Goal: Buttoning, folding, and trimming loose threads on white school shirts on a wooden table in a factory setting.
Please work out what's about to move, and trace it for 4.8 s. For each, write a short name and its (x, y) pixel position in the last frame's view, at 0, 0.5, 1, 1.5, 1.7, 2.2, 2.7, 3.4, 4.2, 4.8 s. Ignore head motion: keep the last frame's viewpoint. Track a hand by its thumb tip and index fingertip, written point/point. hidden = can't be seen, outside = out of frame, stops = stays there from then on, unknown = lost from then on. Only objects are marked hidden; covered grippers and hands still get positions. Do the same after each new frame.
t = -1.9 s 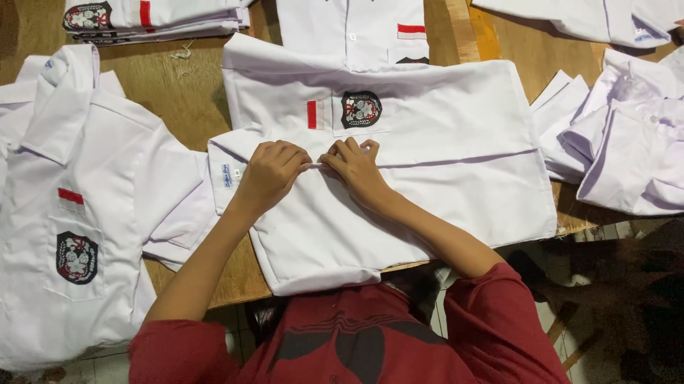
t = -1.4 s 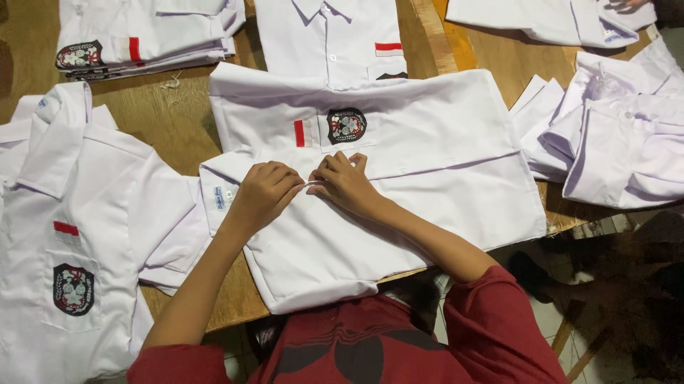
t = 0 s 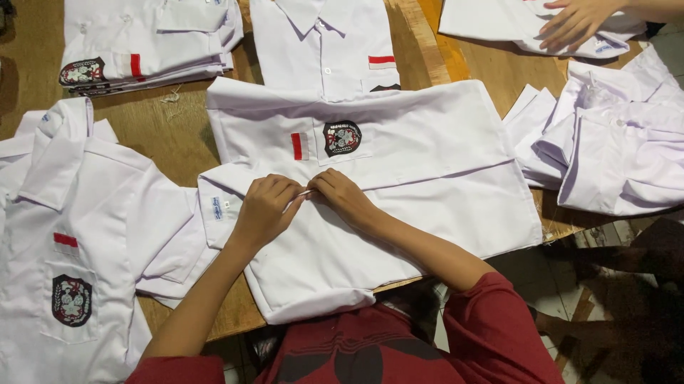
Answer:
left hand: (304, 197)/(300, 192) (302, 198)/(299, 196) (302, 196)/(302, 194) (304, 194)/(302, 192) (303, 195)/(303, 195) (303, 194)/(300, 190) (303, 193)/(300, 191) (295, 237)/(290, 197) (320, 209)/(320, 177) (310, 210)/(313, 177)
right hand: (307, 195)/(310, 189) (307, 193)/(308, 190) (305, 191)/(308, 189) (312, 191)/(310, 187) (310, 190)/(311, 190) (306, 188)/(309, 191) (308, 189)/(310, 186) (384, 200)/(376, 168) (430, 194)/(430, 165) (505, 141)/(495, 139)

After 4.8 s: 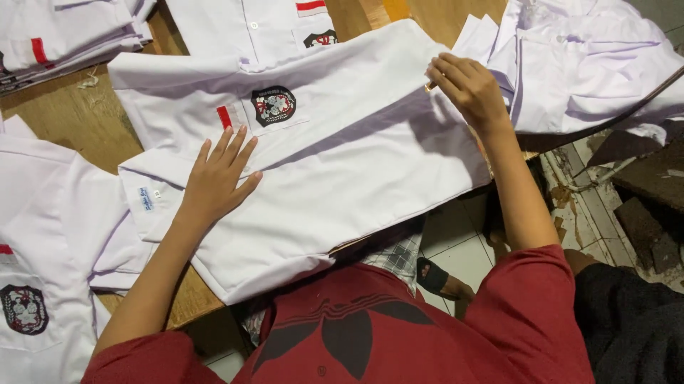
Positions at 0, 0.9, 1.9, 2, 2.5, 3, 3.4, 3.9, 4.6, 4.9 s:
white school shirt with badge: (310, 156) (307, 153) (308, 149) (307, 149) (308, 151) (305, 150) (300, 147) stops
left hand: (258, 174)/(255, 140) (258, 156)/(245, 131) (284, 138)/(276, 135) (281, 136)/(275, 132) (281, 139)/(278, 135) (286, 132)/(286, 137) (284, 126)/(286, 131) stops
right hand: (442, 70)/(430, 69) (437, 91)/(419, 91) (294, 132)/(293, 133) (291, 126)/(289, 124) (292, 138)/(300, 131) (288, 125)/(295, 127) (290, 146)/(294, 141) (289, 139)/(287, 135) (293, 150)/(291, 136) (290, 148)/(288, 140)

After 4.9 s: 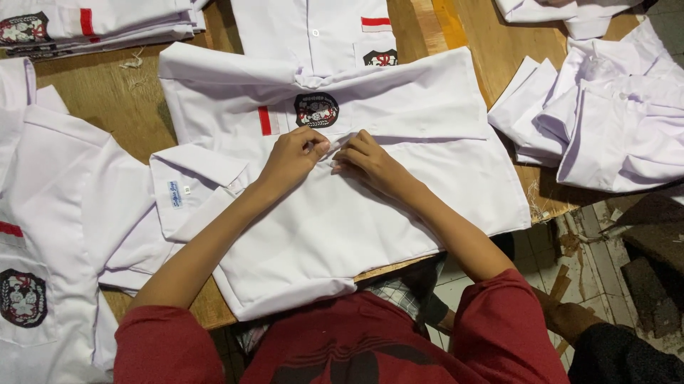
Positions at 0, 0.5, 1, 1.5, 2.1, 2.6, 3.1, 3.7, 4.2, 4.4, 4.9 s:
left hand: (327, 144)/(327, 146) (328, 144)/(328, 146) (329, 146)/(330, 147) (334, 148)/(332, 148) (336, 161)/(335, 156) (330, 159)/(333, 159) (330, 158)/(332, 158) (330, 154)/(327, 148) (330, 156)/(326, 159) (332, 157)/(325, 158) (331, 153)/(324, 154)
right hand: (335, 168)/(335, 159) (335, 163)/(337, 156) (335, 159)/(339, 155) (336, 157)/(339, 155) (335, 155)/(345, 142) (341, 153)/(341, 151) (340, 151)/(342, 155) (340, 150)/(343, 154) (341, 149)/(345, 153) (337, 149)/(342, 152) (337, 152)/(333, 148)

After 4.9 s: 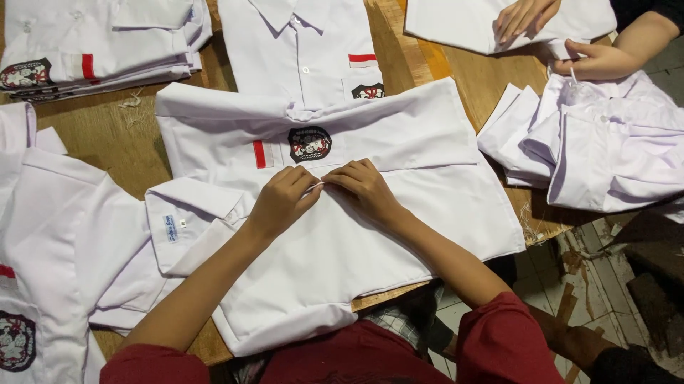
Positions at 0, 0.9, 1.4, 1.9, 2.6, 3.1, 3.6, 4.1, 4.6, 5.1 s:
left hand: (322, 185)/(315, 185) (321, 190)/(319, 190) (322, 190)/(318, 190) (320, 185)/(317, 186) (322, 190)/(326, 191) (314, 181)/(309, 179) (316, 193)/(311, 191) (314, 198)/(309, 202) (315, 198)/(307, 202) (320, 189)/(314, 188)
right hand: (328, 184)/(324, 181) (325, 188)/(326, 189) (332, 185)/(335, 176) (331, 181)/(330, 180) (332, 182)/(333, 184) (321, 195)/(320, 188) (329, 190)/(323, 186) (325, 199)/(325, 195) (326, 195)/(322, 194) (329, 185)/(327, 181)

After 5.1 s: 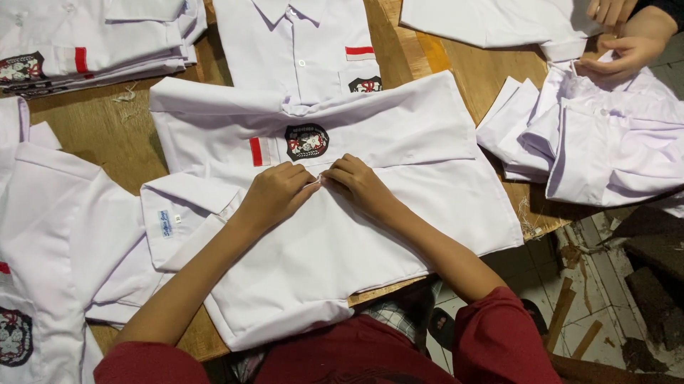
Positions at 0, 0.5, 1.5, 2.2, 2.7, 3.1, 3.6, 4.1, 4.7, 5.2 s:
left hand: (316, 184)/(310, 183) (316, 188)/(310, 192) (319, 181)/(315, 182) (312, 178)/(313, 179) (307, 174)/(312, 171) (313, 174)/(316, 168) (316, 178)/(318, 175) (317, 186)/(322, 183) (315, 181)/(326, 177) (324, 177)/(325, 166)

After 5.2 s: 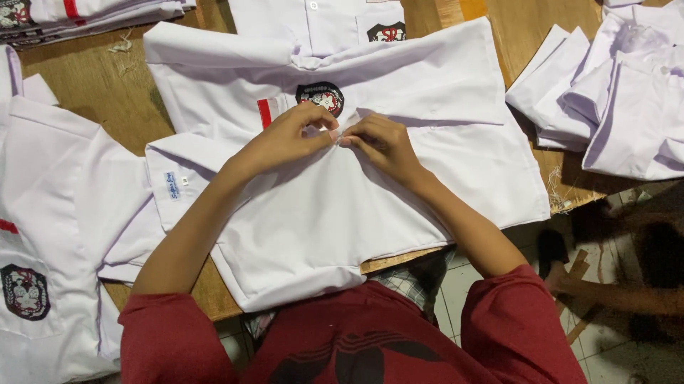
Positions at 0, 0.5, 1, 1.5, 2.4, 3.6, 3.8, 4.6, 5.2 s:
white school shirt with badge: (344, 150) (345, 154) (344, 151) (343, 150) (344, 152) (346, 152) (343, 156) (319, 186) (325, 178)
left hand: (335, 139)/(337, 126) (335, 144)/(340, 136) (330, 143)/(332, 143) (331, 140)/(328, 139) (331, 142)/(325, 135) (211, 235)/(207, 255) (232, 235)/(214, 245) (163, 247)/(142, 236) (286, 173)/(297, 148)
right hand: (343, 138)/(343, 136) (335, 138)/(338, 117) (337, 137)/(337, 135) (338, 137)/(338, 137) (338, 137)/(336, 138) (515, 135)/(521, 129) (519, 170)/(548, 172) (507, 200)/(527, 184) (511, 104)/(516, 110)

